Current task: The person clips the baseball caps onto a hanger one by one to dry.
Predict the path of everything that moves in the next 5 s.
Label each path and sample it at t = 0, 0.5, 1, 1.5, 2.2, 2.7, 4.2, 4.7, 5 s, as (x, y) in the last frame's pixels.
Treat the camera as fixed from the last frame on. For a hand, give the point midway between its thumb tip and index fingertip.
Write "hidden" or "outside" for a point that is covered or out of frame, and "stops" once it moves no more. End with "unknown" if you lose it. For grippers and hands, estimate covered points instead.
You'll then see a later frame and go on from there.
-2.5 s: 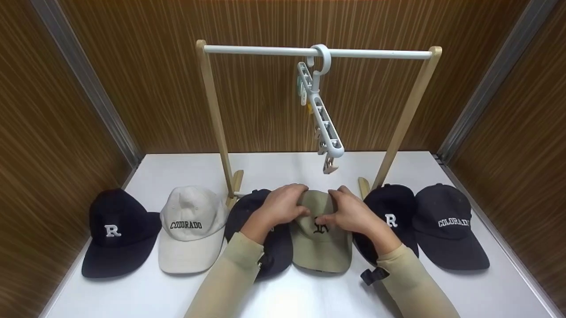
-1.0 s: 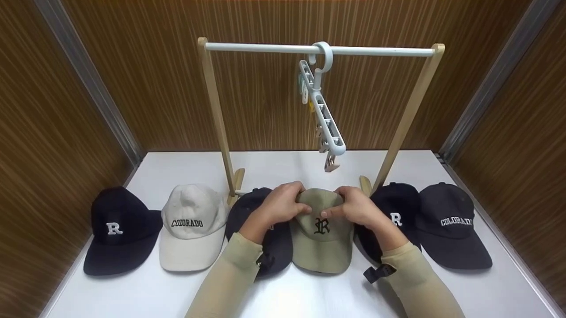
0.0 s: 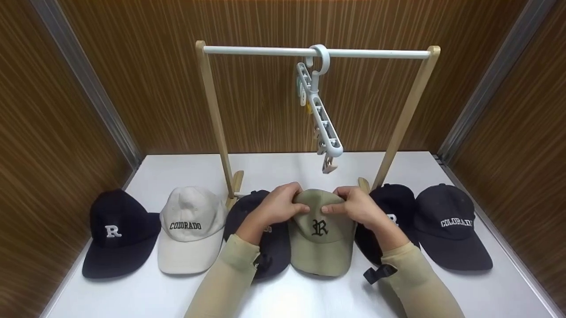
olive green baseball cap: (320, 231) (322, 229) (323, 225) (324, 221) (321, 215) (320, 213) (320, 204) (319, 200) (318, 199)
left hand: (311, 202) (311, 200) (313, 198) (316, 194) (318, 185) (318, 182) (315, 170) (315, 165) (313, 162)
right hand: (331, 205) (331, 201) (331, 196) (333, 192) (336, 184) (337, 184) (339, 172) (338, 168) (337, 167)

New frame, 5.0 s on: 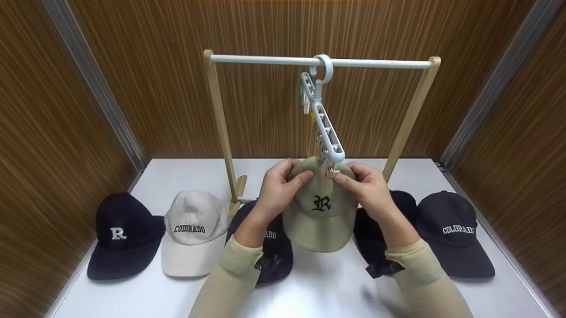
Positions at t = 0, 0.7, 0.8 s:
right hand: (339, 174) (339, 166) (340, 160)

